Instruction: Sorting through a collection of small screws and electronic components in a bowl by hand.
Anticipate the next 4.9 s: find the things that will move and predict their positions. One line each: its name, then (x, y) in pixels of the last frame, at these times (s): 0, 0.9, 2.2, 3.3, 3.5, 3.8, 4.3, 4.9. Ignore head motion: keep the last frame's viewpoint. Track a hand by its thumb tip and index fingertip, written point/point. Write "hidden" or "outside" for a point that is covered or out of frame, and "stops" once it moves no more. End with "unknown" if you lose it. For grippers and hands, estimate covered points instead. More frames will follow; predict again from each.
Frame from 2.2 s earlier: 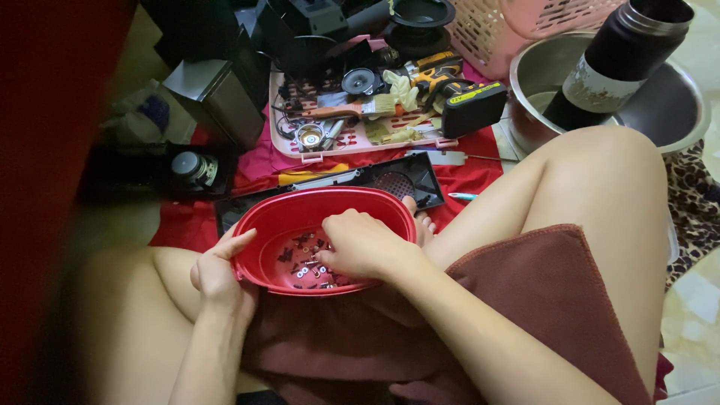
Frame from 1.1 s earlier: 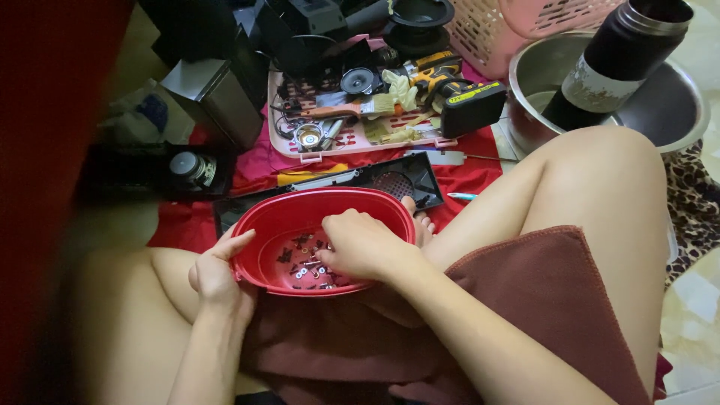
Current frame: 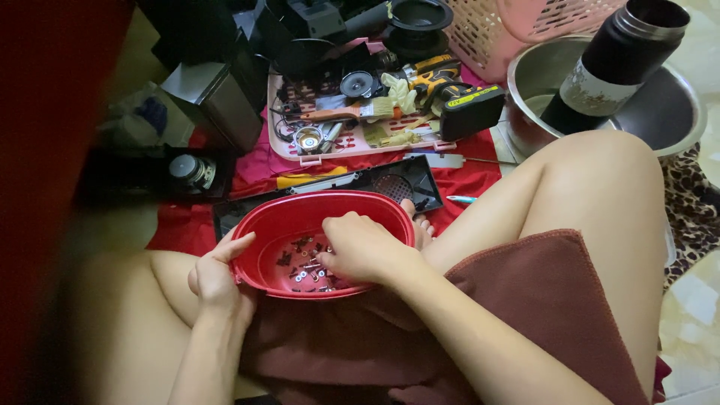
red oval plastic bowl: (322, 244) (327, 244) (332, 241) (338, 238) stops
left hand: (252, 232)/(242, 220) (257, 232)/(247, 219) (258, 244)/(263, 213) (270, 240)/(266, 210) (273, 248)/(273, 211) (276, 244)/(274, 211) stops
right hand: (325, 256)/(334, 245) (330, 260)/(330, 263) (354, 243)/(343, 246) (353, 236)/(354, 245) (361, 254)/(360, 257) (369, 247)/(364, 250) (373, 245)/(366, 246) (369, 240)/(362, 242)

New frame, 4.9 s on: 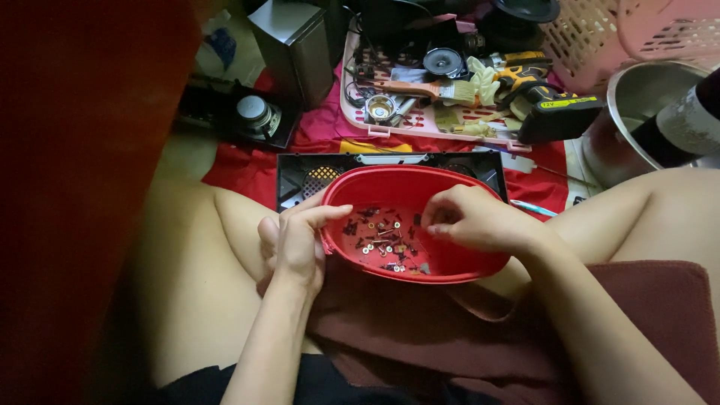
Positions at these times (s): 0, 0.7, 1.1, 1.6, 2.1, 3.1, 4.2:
right hand: (436, 228)/(426, 229) (414, 224)/(402, 220) (429, 216)/(418, 211) (447, 227)/(436, 228) (450, 226)/(443, 225) (419, 233)/(401, 223) (440, 219)/(419, 221)

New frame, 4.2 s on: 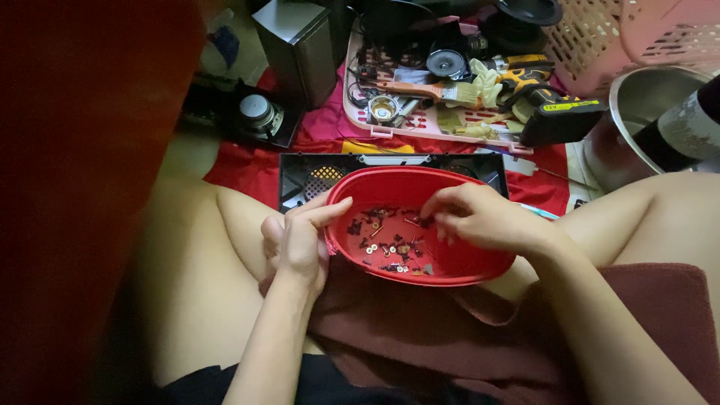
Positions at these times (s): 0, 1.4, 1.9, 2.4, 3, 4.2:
right hand: (444, 220)/(423, 222) (421, 245)/(415, 248) (417, 206)/(412, 208) (411, 207)/(412, 206) (408, 199)/(391, 204) (435, 214)/(418, 215)

